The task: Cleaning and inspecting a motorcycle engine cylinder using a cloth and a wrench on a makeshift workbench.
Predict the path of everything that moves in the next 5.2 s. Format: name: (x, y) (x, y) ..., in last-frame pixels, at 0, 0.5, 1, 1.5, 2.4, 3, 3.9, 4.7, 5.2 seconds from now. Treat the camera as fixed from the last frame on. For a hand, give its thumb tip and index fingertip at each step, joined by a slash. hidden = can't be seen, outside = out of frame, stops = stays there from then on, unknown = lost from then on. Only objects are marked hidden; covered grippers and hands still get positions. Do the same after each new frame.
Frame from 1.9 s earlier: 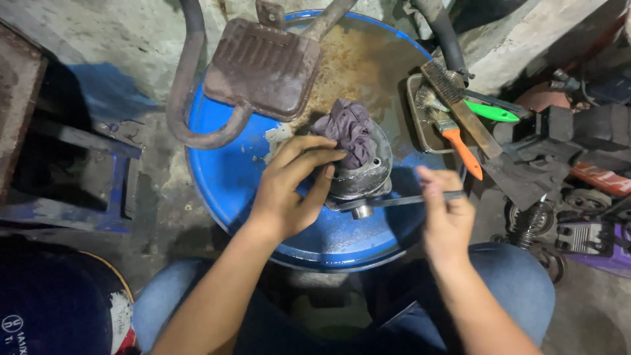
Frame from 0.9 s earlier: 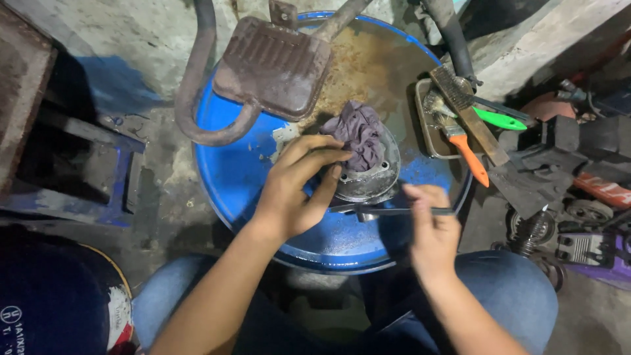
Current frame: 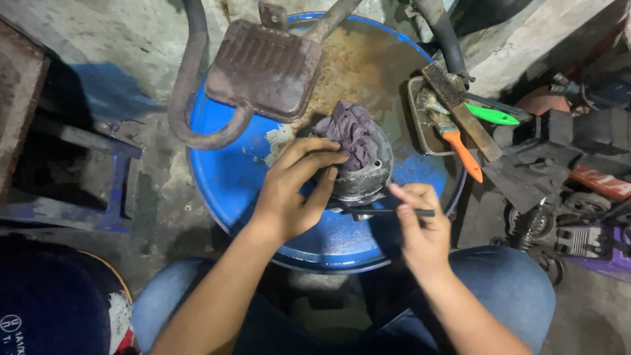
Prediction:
flat metal file: (380, 211) (384, 210) (381, 207) (386, 214) (393, 205) (398, 209) (382, 207) (385, 208) (397, 204)
right hand: (404, 201)/(396, 185) (406, 199)/(396, 183) (405, 197)/(395, 182) (405, 194)/(395, 179) (422, 190)/(411, 176) (429, 194)/(417, 179) (411, 193)/(401, 177) (416, 196)/(410, 176) (426, 190)/(418, 173)

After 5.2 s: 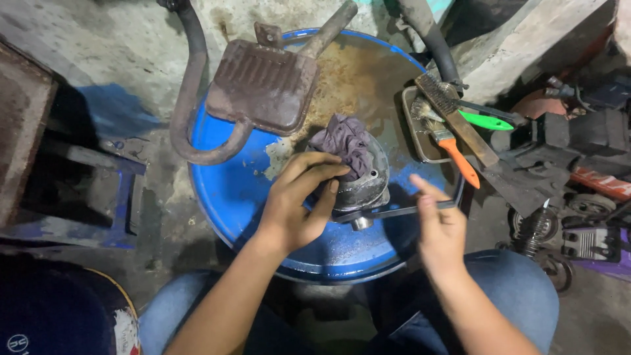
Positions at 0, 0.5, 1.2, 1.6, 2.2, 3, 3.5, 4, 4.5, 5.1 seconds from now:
flat metal file: (396, 212) (411, 212) (409, 212) (405, 212) (397, 212) (418, 203) (396, 211) (411, 206) (420, 202) (397, 211)
right hand: (424, 198)/(415, 181) (444, 198)/(433, 183) (439, 196)/(425, 187) (436, 196)/(422, 186) (431, 197)/(416, 186) (456, 183)/(435, 183) (431, 187)/(415, 195) (441, 186)/(424, 194) (455, 181)/(433, 190) (434, 186)/(413, 197)

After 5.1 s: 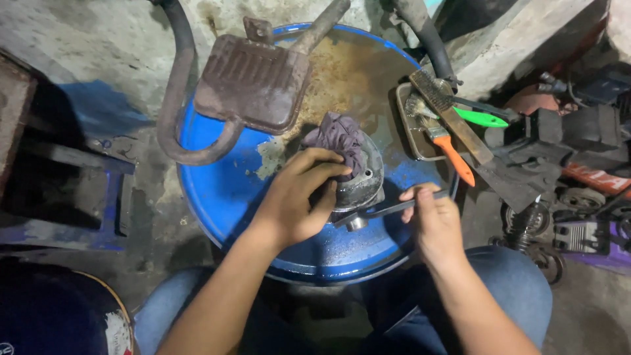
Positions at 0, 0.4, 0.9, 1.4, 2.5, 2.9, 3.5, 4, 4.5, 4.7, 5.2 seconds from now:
flat metal file: (390, 209) (391, 210) (417, 201) (428, 195) (409, 202) (392, 208) (398, 213) (380, 219) (396, 213) (391, 214) (385, 216)
right hand: (428, 184)/(407, 195) (430, 182)/(408, 197) (452, 179)/(428, 189) (466, 178)/(437, 188) (442, 182)/(420, 190) (423, 189)/(404, 194) (430, 196)/(418, 181) (404, 203)/(395, 185) (425, 198)/(407, 193) (425, 197)/(404, 203) (418, 194)/(399, 198)

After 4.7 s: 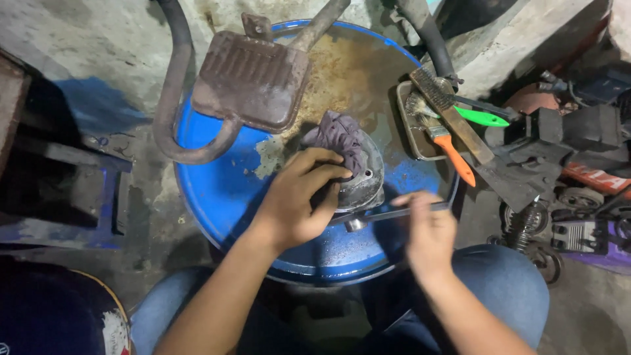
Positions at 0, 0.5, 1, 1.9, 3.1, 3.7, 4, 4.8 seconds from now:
flat metal file: (389, 214) (384, 216) (408, 204) (434, 189) (437, 190) (383, 213) (413, 206) (392, 213)
right hand: (424, 197)/(403, 203) (417, 194)/(397, 198) (439, 184)/(418, 191) (473, 173)/(443, 177) (475, 176)/(445, 183) (420, 189)/(399, 194) (447, 187)/(425, 185) (423, 196)/(404, 194)

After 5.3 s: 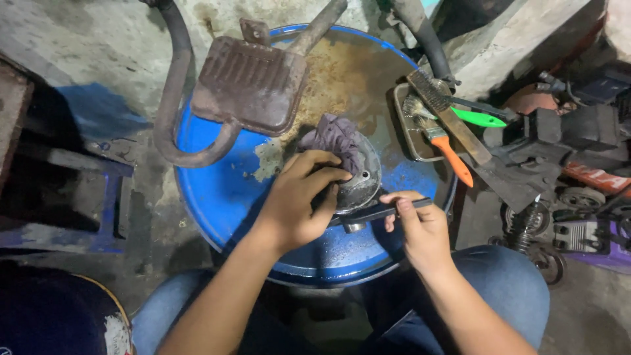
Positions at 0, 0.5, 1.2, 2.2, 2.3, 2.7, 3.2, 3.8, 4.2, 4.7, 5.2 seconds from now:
flat metal file: (380, 213) (396, 209) (385, 211) (396, 208) (395, 207) (388, 205) (400, 203) (385, 203) (376, 204) (387, 214) (414, 200)
right hand: (401, 196)/(387, 201) (433, 191)/(413, 180) (408, 196)/(392, 189) (428, 192)/(411, 185) (420, 192)/(403, 189) (410, 190)/(395, 187) (419, 185)/(403, 181) (414, 185)/(400, 185) (404, 182)/(391, 185) (418, 196)/(401, 197) (432, 181)/(418, 181)

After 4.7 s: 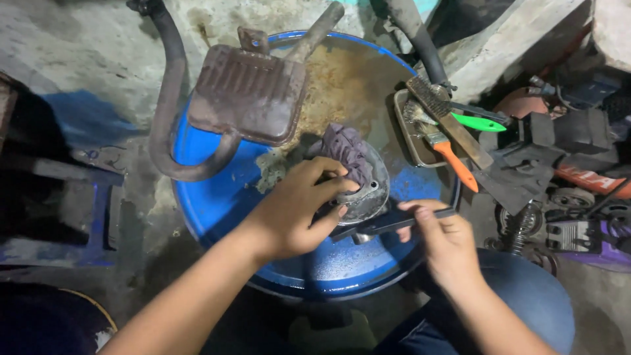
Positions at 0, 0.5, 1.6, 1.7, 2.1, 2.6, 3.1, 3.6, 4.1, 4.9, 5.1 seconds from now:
flat metal file: (392, 225) (419, 210) (427, 214) (418, 219) (426, 215) (395, 224) (416, 217) (422, 215) (403, 223) (388, 229) (430, 214)
right hand: (423, 207)/(406, 207) (437, 190)/(422, 190) (446, 198)/(436, 188) (440, 204)/(429, 197) (447, 199)/(435, 197) (424, 206)/(410, 202) (440, 199)/(428, 196) (447, 195)/(431, 197) (428, 205)/(415, 198) (414, 213)/(401, 204) (450, 195)/(434, 189)

